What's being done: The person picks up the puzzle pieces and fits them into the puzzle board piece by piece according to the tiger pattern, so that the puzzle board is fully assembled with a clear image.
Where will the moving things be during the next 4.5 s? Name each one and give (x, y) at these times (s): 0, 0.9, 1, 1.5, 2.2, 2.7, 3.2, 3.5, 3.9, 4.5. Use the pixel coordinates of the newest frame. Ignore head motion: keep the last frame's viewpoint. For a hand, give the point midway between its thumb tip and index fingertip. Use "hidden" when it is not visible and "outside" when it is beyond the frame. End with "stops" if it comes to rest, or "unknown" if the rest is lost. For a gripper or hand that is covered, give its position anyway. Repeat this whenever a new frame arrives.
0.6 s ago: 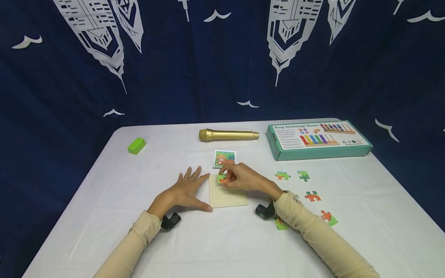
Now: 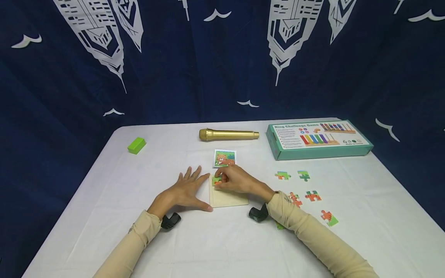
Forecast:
right hand: (221, 183) (221, 182) (221, 183) (221, 185) (235, 179) (276, 168) (290, 169) (290, 172) (290, 176) (292, 172)

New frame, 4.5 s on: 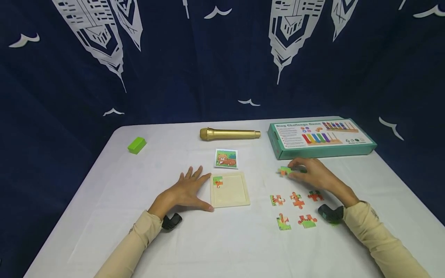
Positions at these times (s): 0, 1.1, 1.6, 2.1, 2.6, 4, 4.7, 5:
green edge puzzle piece with orange tab: (284, 171) (252, 172) (236, 176) (229, 179) stops
right hand: (294, 171) (260, 173) (244, 176) (237, 180) (234, 180) (234, 182) (265, 170) (291, 168)

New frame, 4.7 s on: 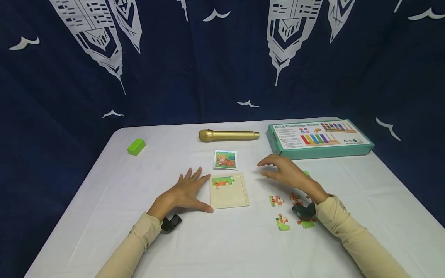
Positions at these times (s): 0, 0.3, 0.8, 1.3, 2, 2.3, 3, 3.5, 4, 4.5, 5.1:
green and teal corner puzzle piece: (306, 174) (306, 174) (306, 174) (304, 174) (306, 170) (306, 169) (304, 170) (304, 167) (285, 166) (259, 168) (242, 176)
right hand: (264, 170) (290, 169) (307, 176) (309, 176) (310, 171) (312, 169) (312, 168) (312, 167) (293, 165) (268, 168) (251, 175)

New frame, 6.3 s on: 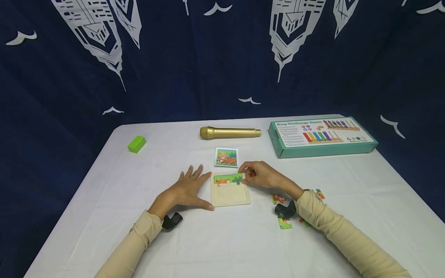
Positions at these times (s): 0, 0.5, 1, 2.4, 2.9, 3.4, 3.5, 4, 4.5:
tiger face edge puzzle piece: (278, 199) (278, 199) (278, 199) (278, 199) (278, 199) (276, 195) (276, 193) (272, 187) (256, 189)
right hand: (246, 179) (245, 180) (246, 181) (285, 196) (284, 199) (283, 196) (283, 194) (278, 187) (262, 189)

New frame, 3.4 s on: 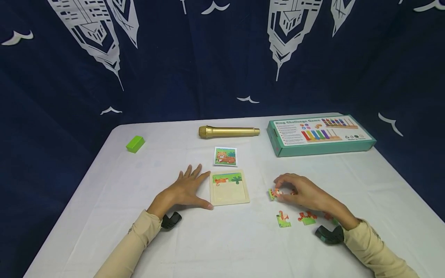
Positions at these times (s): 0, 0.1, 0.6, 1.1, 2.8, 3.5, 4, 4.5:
tiger face edge puzzle piece: (275, 194) (275, 192) (271, 185) (255, 188) (219, 186) stops
right hand: (282, 195) (282, 192) (277, 186) (261, 188) (225, 187) stops

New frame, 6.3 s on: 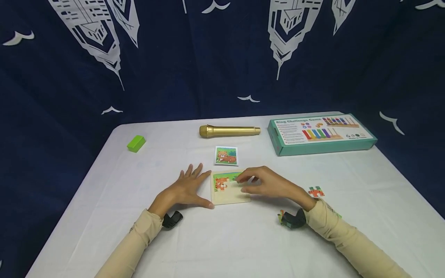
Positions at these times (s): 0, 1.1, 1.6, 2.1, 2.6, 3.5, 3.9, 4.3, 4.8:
orange tiger body puzzle piece: (297, 195) (297, 195) (297, 195) (298, 196) (298, 196) (300, 184) (299, 185) (292, 186) (281, 186)
right hand: (243, 186) (303, 188) (303, 196) (302, 198) (302, 197) (302, 185) (300, 184) (297, 184) (287, 184)

